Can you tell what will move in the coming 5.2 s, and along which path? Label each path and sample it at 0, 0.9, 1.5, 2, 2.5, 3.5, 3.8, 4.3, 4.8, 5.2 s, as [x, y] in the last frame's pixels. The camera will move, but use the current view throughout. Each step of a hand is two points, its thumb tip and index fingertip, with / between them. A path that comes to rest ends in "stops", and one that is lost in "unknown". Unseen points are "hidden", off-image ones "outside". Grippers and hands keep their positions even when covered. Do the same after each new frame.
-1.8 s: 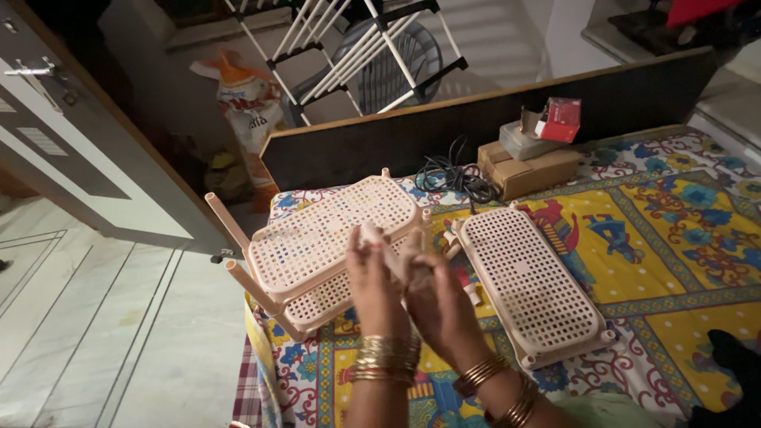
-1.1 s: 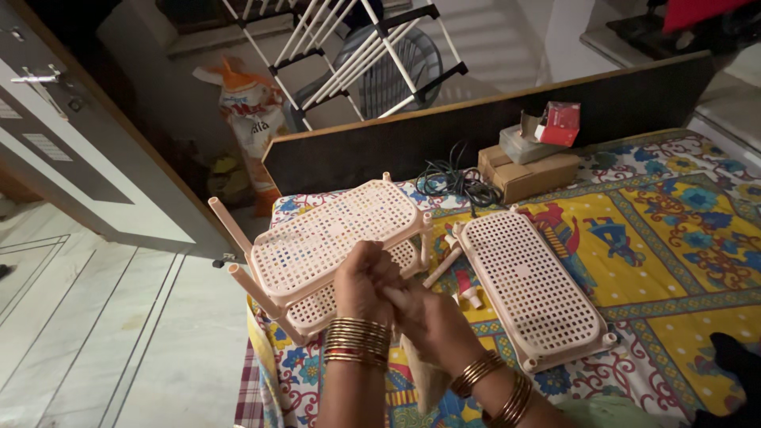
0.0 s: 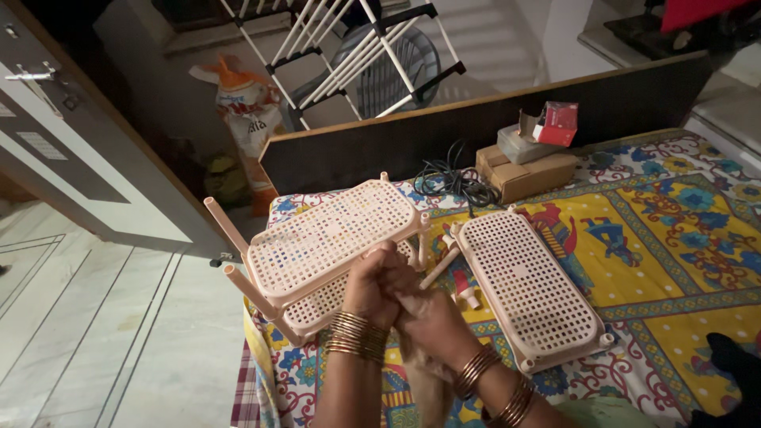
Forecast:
beige cleaning cloth: [426, 369] [428, 365] [437, 351] [432, 359] [440, 359] [443, 269] [434, 280] [471, 261] [469, 280] [495, 276]
pink plastic rod: [395, 283] [400, 279] [418, 262] [416, 265] [407, 265] [450, 283] [462, 281] [466, 293] [472, 293] [485, 316]
left hand: [390, 253]/[378, 268] [396, 251]/[390, 262] [436, 264]/[436, 263] [429, 271]/[428, 265] [415, 271]/[422, 257] [456, 298]/[446, 258] [464, 305]/[442, 263] [452, 298]/[462, 276] [474, 324]/[448, 277] [470, 319]/[483, 303]
right hand: [396, 315]/[392, 303] [395, 309]/[386, 295] [427, 268]/[430, 288] [411, 289]/[403, 284] [411, 303]/[402, 282] [457, 256]/[446, 247] [471, 257]/[459, 245] [484, 244]/[470, 228] [487, 250]/[486, 237] [528, 225]/[509, 231]

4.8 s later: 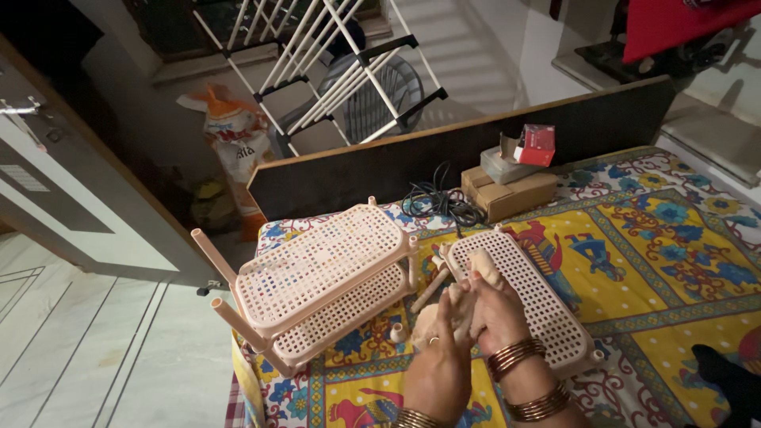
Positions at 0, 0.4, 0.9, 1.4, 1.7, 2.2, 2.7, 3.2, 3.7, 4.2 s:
beige cleaning cloth: [458, 303] [482, 298] [513, 288] [517, 285] [518, 286] [520, 284] [518, 285] [515, 287] stops
pink plastic rod: [461, 316] [474, 340] [395, 256] [405, 216] [411, 216] [415, 226] [418, 226] [418, 226] [416, 224] [405, 240]
pink two-tier plastic rack: [321, 278] [321, 278] [321, 278] [321, 278] [321, 278] [321, 278] [321, 278] [321, 278] [326, 271] [321, 251]
left hand: [464, 348]/[436, 301] [459, 344]/[472, 327] [400, 283]/[405, 277] [417, 223]/[410, 218] [421, 223]/[415, 223] [421, 234]/[415, 234] [423, 245]/[416, 237] [420, 241]/[419, 233] [367, 266]/[366, 231] [336, 267]/[370, 239]
right hand: [474, 272]/[473, 259] [512, 248]/[494, 253] [565, 238]/[536, 226] [562, 237]/[541, 229] [564, 235]/[545, 229] [565, 235]/[546, 230] [562, 237]/[543, 229] [561, 238]/[543, 233] [555, 241]/[531, 234] [555, 238]/[536, 232]

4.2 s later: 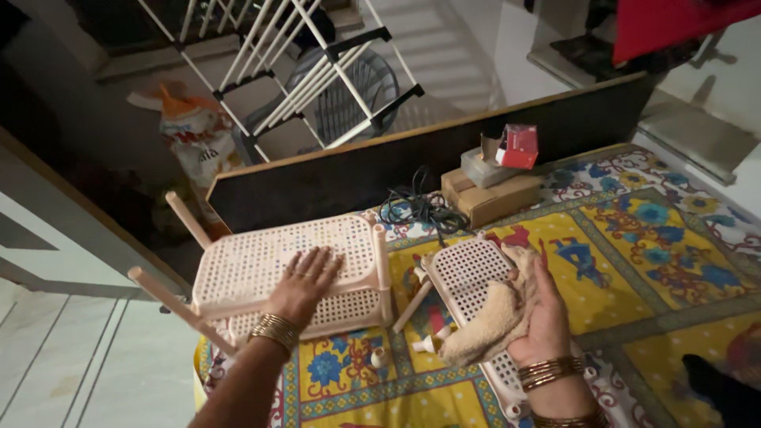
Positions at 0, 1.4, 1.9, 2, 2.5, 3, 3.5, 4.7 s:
beige cleaning cloth: [497, 314] [486, 312] [470, 317] [466, 314] [410, 324] [476, 297] [463, 320] [461, 319]
pink plastic rod: [411, 307] [415, 306] [423, 296] [423, 299] [429, 300] [475, 336] [458, 332] [461, 353]
left hand: [307, 291]/[343, 258] [424, 326]/[416, 315] [412, 315]/[405, 308] [406, 317]/[401, 309] [413, 341]/[421, 339] [472, 367]/[465, 378] [434, 354]/[437, 359] [446, 360]/[463, 389]
right hand: [540, 259]/[519, 251] [523, 271]/[493, 260] [505, 280]/[486, 265] [495, 282]/[486, 271] [408, 332]/[418, 291] [483, 280]/[506, 247] [480, 291]/[475, 268] [496, 275]/[462, 284]

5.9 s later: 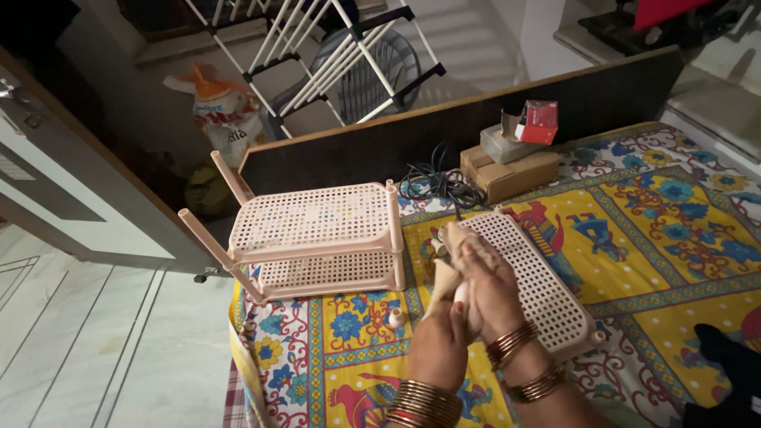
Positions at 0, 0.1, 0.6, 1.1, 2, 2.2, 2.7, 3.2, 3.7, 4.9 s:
beige cleaning cloth: [449, 271] [459, 269] [463, 264] [459, 276] [484, 279] [481, 283] [482, 288] [404, 286] [407, 291] [401, 271]
pink plastic rod: [461, 294] [470, 295] [455, 286] [458, 308] [477, 302] [474, 309] [475, 320] hidden hidden [392, 286]
left hand: [459, 305]/[455, 319] [462, 306]/[476, 336] [447, 309]/[439, 314] [447, 307]/[457, 330] [478, 313]/[465, 316] [478, 315]/[468, 324] [465, 320]/[465, 352] [415, 304]/[427, 316] [426, 305]/[426, 317] [407, 293]/[401, 289]
right hand: [470, 248]/[462, 232] [482, 242]/[472, 233] [472, 244]/[477, 222] [479, 243]/[456, 234] [520, 225]/[508, 240] [508, 227]/[501, 248] [513, 229]/[504, 253] [426, 266]/[412, 257] [433, 274]/[426, 261] [414, 283]/[406, 268]

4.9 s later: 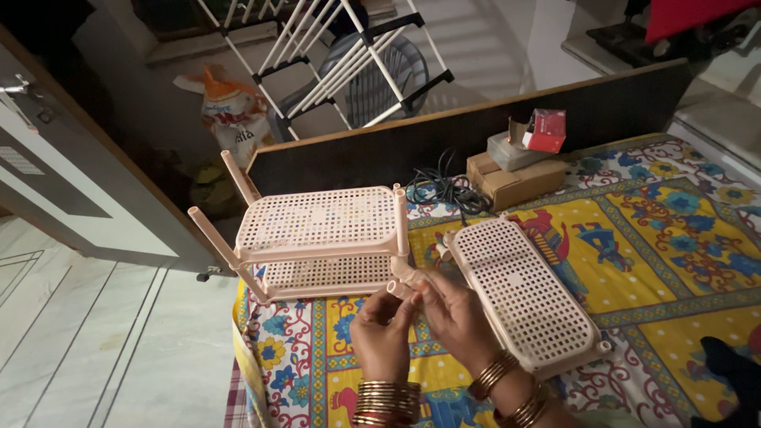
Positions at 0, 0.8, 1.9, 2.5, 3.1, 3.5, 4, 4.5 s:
beige cleaning cloth: [410, 276] [415, 277] [435, 282] [460, 299] [456, 293] [457, 296] [485, 301] [514, 284]
pink plastic rod: [401, 290] [386, 272] [412, 293] [354, 192] [391, 165] [396, 167] stops
left hand: [415, 297]/[409, 293] [390, 279]/[388, 270] [415, 305]/[418, 296] [344, 202]/[346, 194] [393, 158]/[395, 153] [398, 161]/[398, 162] stops
right hand: [423, 287]/[415, 273] [412, 292]/[421, 278] [453, 280]/[442, 281] [476, 270]/[461, 277] [466, 294]/[473, 285] [475, 283]/[464, 298] [506, 283]/[505, 282] [543, 253]/[544, 242]

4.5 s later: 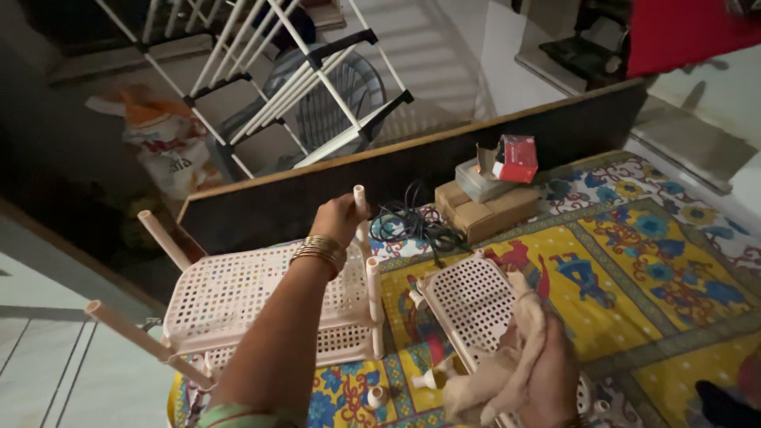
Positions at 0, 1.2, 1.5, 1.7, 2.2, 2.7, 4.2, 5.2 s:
beige cleaning cloth: [505, 363] [567, 352] [570, 344] [564, 344] [536, 341] [331, 418] [401, 409] outside
pink perforated plastic tray: [493, 333] [493, 333] [493, 333] [497, 339] [486, 339] [412, 371] outside outside
left hand: [361, 211]/[363, 209] [435, 386]/[434, 383] [476, 379]/[485, 383] [482, 379]/[490, 367] [433, 351]/[440, 349] [331, 424]/[367, 427] outside outside
right hand: [537, 326]/[534, 306] [629, 295]/[612, 288] [638, 300]/[614, 280] [634, 301]/[610, 276] [588, 285]/[563, 282] outside [407, 397]/[393, 370] outside

